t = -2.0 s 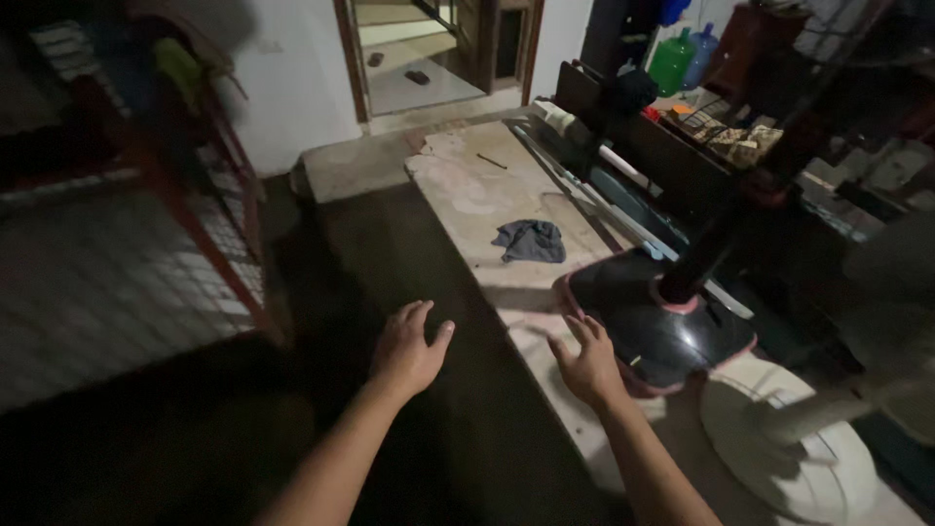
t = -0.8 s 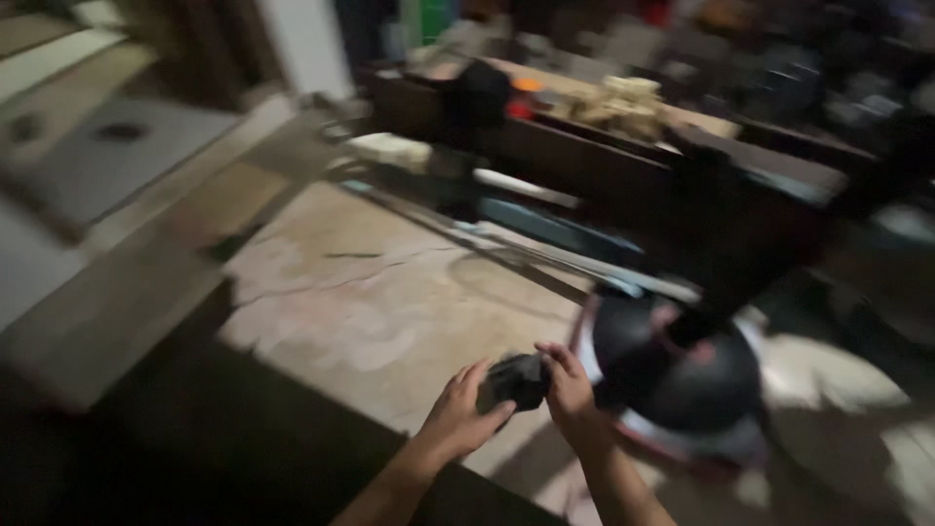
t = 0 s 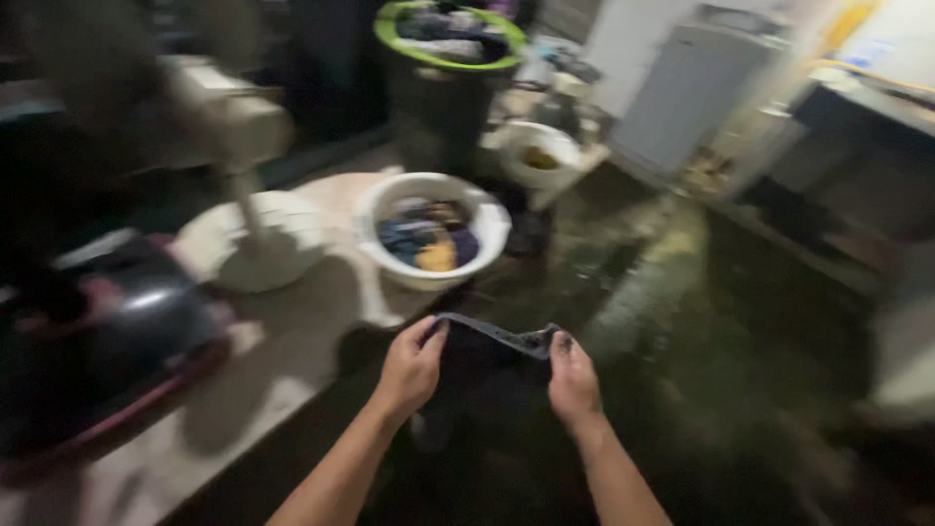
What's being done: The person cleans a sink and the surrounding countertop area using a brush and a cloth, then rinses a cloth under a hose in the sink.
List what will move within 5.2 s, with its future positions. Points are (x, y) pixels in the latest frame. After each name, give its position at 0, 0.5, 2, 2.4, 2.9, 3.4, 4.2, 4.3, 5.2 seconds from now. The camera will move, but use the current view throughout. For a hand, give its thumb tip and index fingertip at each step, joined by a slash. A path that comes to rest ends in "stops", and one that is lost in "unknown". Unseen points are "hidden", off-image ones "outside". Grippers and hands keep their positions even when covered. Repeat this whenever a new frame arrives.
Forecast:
dark grey cloth: (488, 373) (696, 288) (833, 72) (872, 50) (910, 57) outside outside outside outside
left hand: (443, 327)/(453, 339) (641, 247)/(640, 265) (836, 78)/(829, 82) (860, 57)/(850, 62) (890, 54)/(882, 58) outside outside outside outside
right hand: (563, 332)/(554, 335) (723, 305)/(707, 292) (816, 112)/(810, 115) (864, 94)/(855, 100) outside/(926, 107) outside outside outside outside

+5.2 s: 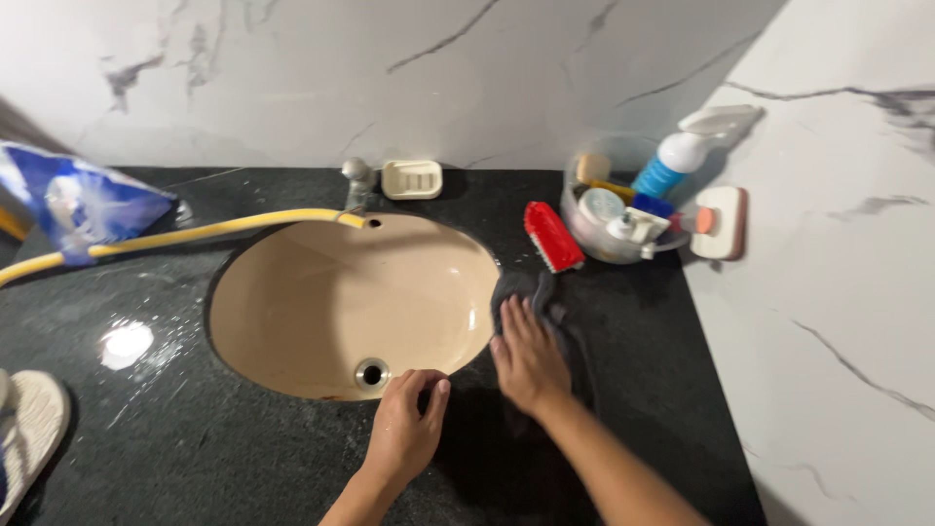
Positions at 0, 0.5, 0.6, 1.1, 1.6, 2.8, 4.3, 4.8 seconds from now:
dark grey cloth: (542, 333) (558, 367) (557, 376) (574, 359) stops
red scrub brush: (552, 237) (552, 237) (552, 237) (536, 227) (297, 292) (3, 305) (453, 268) (443, 264)
left hand: (445, 382)/(442, 381) (435, 391)/(431, 391) (429, 386)/(426, 387) (335, 381)/(336, 380) outside (94, 401)/(102, 383) (324, 364)/(334, 358) (327, 352)/(335, 348)
right hand: (496, 338)/(509, 301) (527, 379)/(526, 353) (536, 366)/(542, 372) (548, 243)/(561, 232) (325, 304)/(317, 301) (24, 307)/(14, 318) (465, 277)/(460, 277) (444, 275)/(461, 273)

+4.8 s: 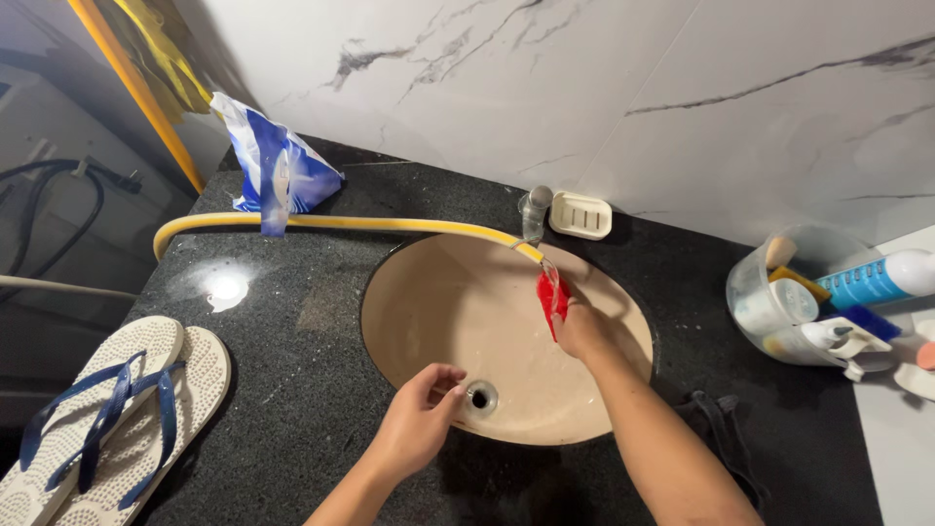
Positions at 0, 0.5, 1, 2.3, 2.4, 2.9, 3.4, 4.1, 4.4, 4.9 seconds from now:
red scrub brush: (552, 300) (550, 303) (542, 321) (553, 303) (557, 303) (545, 311) (533, 319) (540, 313) stops
left hand: (463, 387)/(464, 381) (488, 353)/(487, 348) (503, 349)/(501, 347) (530, 314)/(532, 310) (536, 309)/(541, 303) (531, 309)/(538, 308) (516, 310)/(521, 306) (526, 315)/(529, 311) stops
right hand: (552, 312)/(568, 313) (542, 317)/(554, 326) (541, 322)/(550, 323) (561, 305)/(558, 304) (564, 306)/(564, 308) (554, 296)/(554, 295) (560, 277)/(542, 290) (554, 269)/(546, 288) (552, 257)/(546, 285) (551, 255)/(541, 285)

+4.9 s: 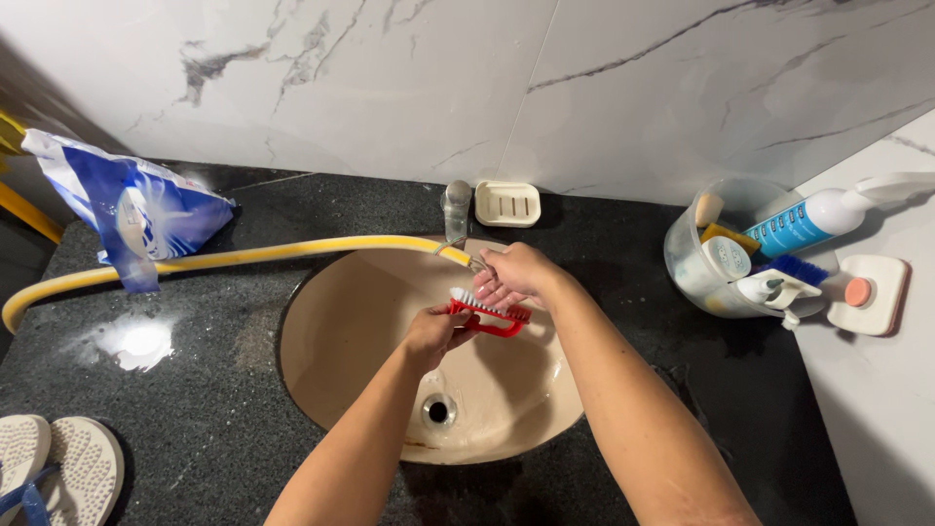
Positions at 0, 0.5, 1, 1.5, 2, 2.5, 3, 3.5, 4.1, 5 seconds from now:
red scrub brush: (488, 311) (482, 304) (506, 295) (492, 298) (468, 327) (494, 327) (493, 315) (526, 334) (488, 312) (503, 323)
left hand: (466, 312)/(473, 313) (460, 312)/(466, 312) (431, 325)/(436, 339) (416, 329)/(422, 339) (421, 328)/(428, 339) (451, 332)/(447, 333) (462, 292)/(469, 296) (499, 263)/(500, 267) (485, 305)/(471, 286) (479, 284)/(482, 283)
right hand: (486, 249)/(481, 283) (501, 311)/(510, 337) (496, 305)/(504, 297) (495, 297)/(498, 315) (479, 328)/(480, 332) (516, 296)/(510, 311) (517, 273)/(494, 282) (556, 292)/(522, 303) (505, 271)/(484, 283) (512, 281)/(502, 308)

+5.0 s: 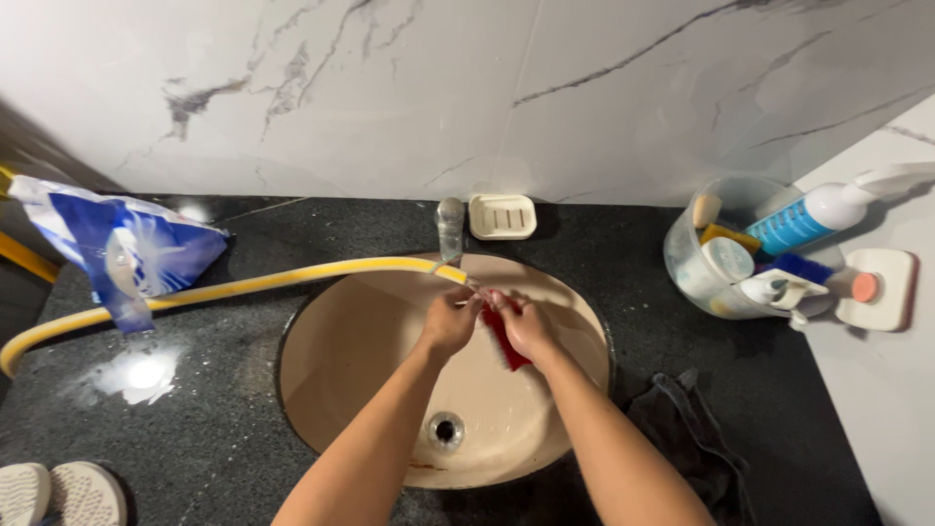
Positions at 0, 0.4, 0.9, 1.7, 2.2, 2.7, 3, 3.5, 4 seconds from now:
red scrub brush: (505, 335) (507, 301) (490, 310) (497, 315) (495, 299) (497, 329) (488, 334) (493, 314) (499, 323)
left hand: (478, 298)/(482, 296) (454, 295)/(464, 296) (446, 315)/(453, 315) (451, 325)/(458, 329) (438, 327)/(445, 330) (430, 328)/(438, 331) (424, 329)/(432, 332) (422, 329)/(431, 332) (409, 329)/(410, 332)
right hand: (512, 291)/(503, 319) (498, 310)/(504, 309) (501, 300)/(494, 311) (526, 274)/(500, 279) (527, 257)/(499, 265) (523, 281)/(498, 297) (495, 286)/(485, 302) (507, 269)/(490, 283) (491, 294)/(493, 315)

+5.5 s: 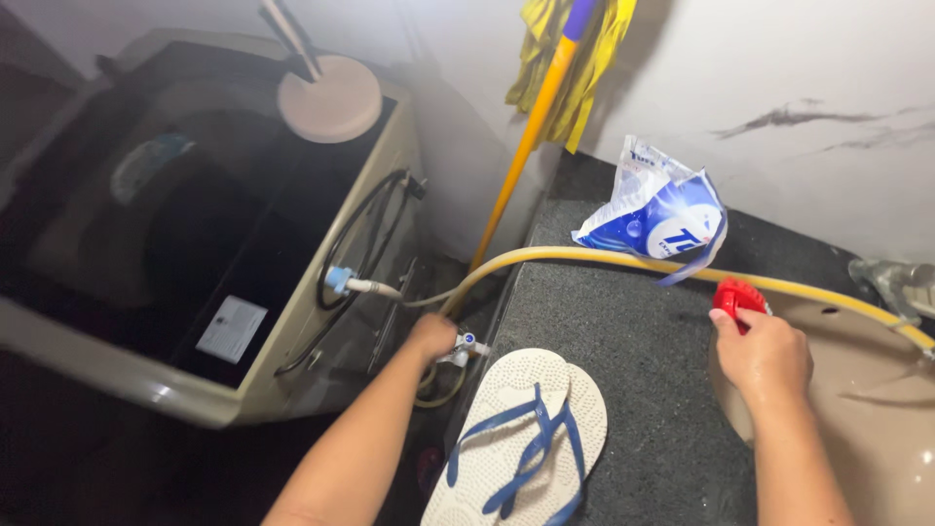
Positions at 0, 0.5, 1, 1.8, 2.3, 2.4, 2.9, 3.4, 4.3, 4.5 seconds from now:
red scrub brush: (739, 304) (744, 319) (813, 372) outside outside outside outside outside outside outside
left hand: (451, 317)/(450, 326) (446, 323)/(451, 321) (474, 281)/(462, 288) (882, 417)/(851, 406) (870, 391)/(843, 379) (862, 394)/(835, 381) (856, 397)/(829, 383) (866, 389)/(838, 376) outside/(909, 370) outside
right hand: (715, 313)/(732, 311) (728, 317)/(746, 320) (829, 363)/(813, 366) outside outside outside outside outside outside outside

